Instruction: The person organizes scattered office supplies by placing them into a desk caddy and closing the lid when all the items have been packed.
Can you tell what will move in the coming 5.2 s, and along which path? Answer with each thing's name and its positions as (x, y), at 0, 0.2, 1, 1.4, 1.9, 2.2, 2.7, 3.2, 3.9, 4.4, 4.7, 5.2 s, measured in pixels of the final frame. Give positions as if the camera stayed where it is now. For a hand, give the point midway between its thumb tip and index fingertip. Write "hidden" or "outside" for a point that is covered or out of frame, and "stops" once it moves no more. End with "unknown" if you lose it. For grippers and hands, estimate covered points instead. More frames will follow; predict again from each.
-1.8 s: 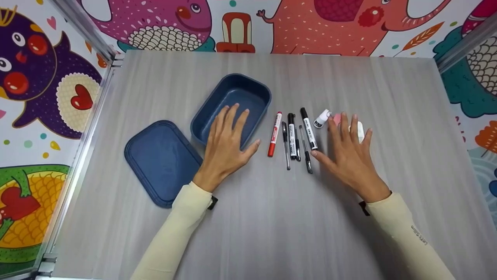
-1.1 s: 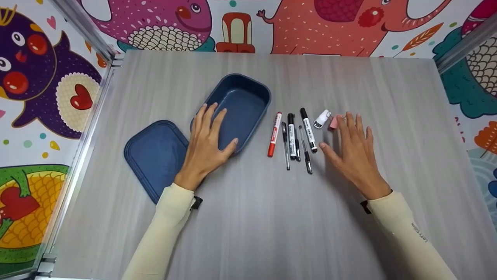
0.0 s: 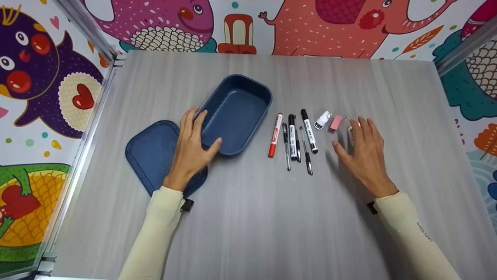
larger white stapler: (354, 136) (354, 136) (354, 136) (354, 136) (354, 136) (357, 136) (357, 136) (358, 136) (356, 135) (352, 134) (350, 133) (343, 132)
left hand: (212, 128) (209, 128) (201, 134) stops
right hand: (343, 136) (345, 136) (352, 139) (354, 140) (355, 141) (356, 143) (356, 144) (357, 144) (359, 142) (355, 141) (353, 140) (347, 139)

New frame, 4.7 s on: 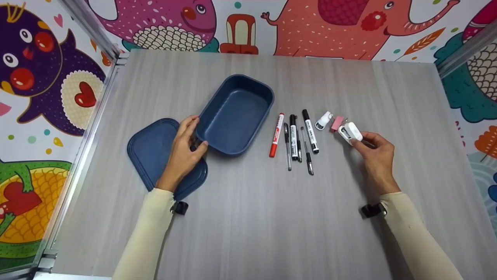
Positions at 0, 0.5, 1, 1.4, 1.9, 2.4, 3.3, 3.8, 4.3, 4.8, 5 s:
larger white stapler: (351, 134) (345, 132) (340, 131) (338, 130) (335, 130) (331, 129) (314, 122) (299, 119) (287, 120) (273, 121) (267, 123)
right hand: (354, 141) (348, 140) (342, 138) (340, 137) (337, 138) (335, 138) (318, 130) (303, 127) (290, 127) (277, 128) (271, 130)

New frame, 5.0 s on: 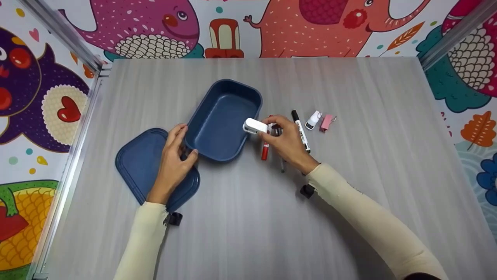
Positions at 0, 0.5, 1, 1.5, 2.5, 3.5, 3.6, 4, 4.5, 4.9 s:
larger white stapler: (256, 127) (246, 130) (235, 133) (228, 136) (214, 142) (211, 147) (211, 147) stops
right hand: (261, 133) (249, 135) (239, 137) (232, 140) (220, 144) (215, 150) (215, 149) (216, 147) (225, 144) (231, 146)

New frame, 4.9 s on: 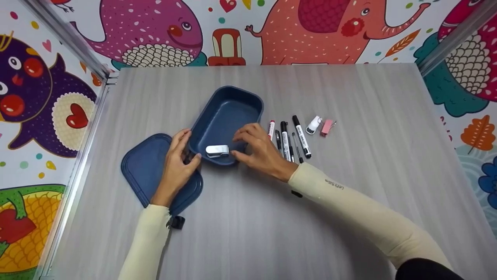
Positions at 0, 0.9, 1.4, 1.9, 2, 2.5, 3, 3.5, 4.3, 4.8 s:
right hand: (233, 150) (251, 151) (266, 147) (280, 141) (283, 140) (295, 140) (300, 146) (303, 151) (307, 152) (309, 153)

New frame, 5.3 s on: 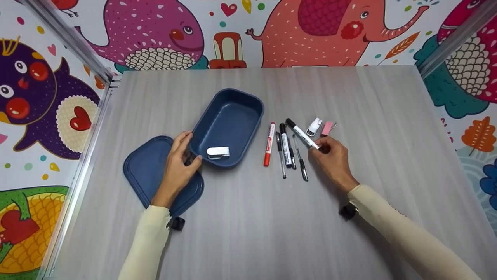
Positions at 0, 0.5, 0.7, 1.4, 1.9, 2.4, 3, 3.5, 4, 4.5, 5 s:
white marker with black cap: (303, 135) (303, 130) (300, 131) (294, 129) (286, 129) (276, 127) (268, 126) (259, 123) (253, 122) (243, 118) (233, 116)
right hand: (313, 151) (314, 149) (312, 149) (307, 146) (301, 144) (291, 140) (284, 137) (274, 132) (268, 129) (258, 123) (247, 118)

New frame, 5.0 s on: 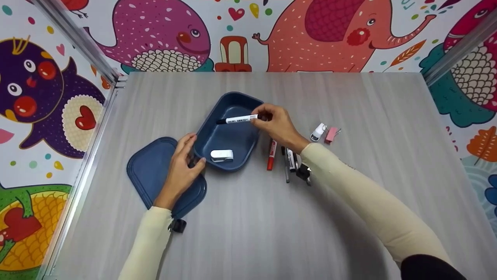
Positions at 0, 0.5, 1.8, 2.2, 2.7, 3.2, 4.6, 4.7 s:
right hand: (252, 122) (245, 124) (249, 113) (250, 110) (254, 109) (264, 116) (322, 135) (327, 136)

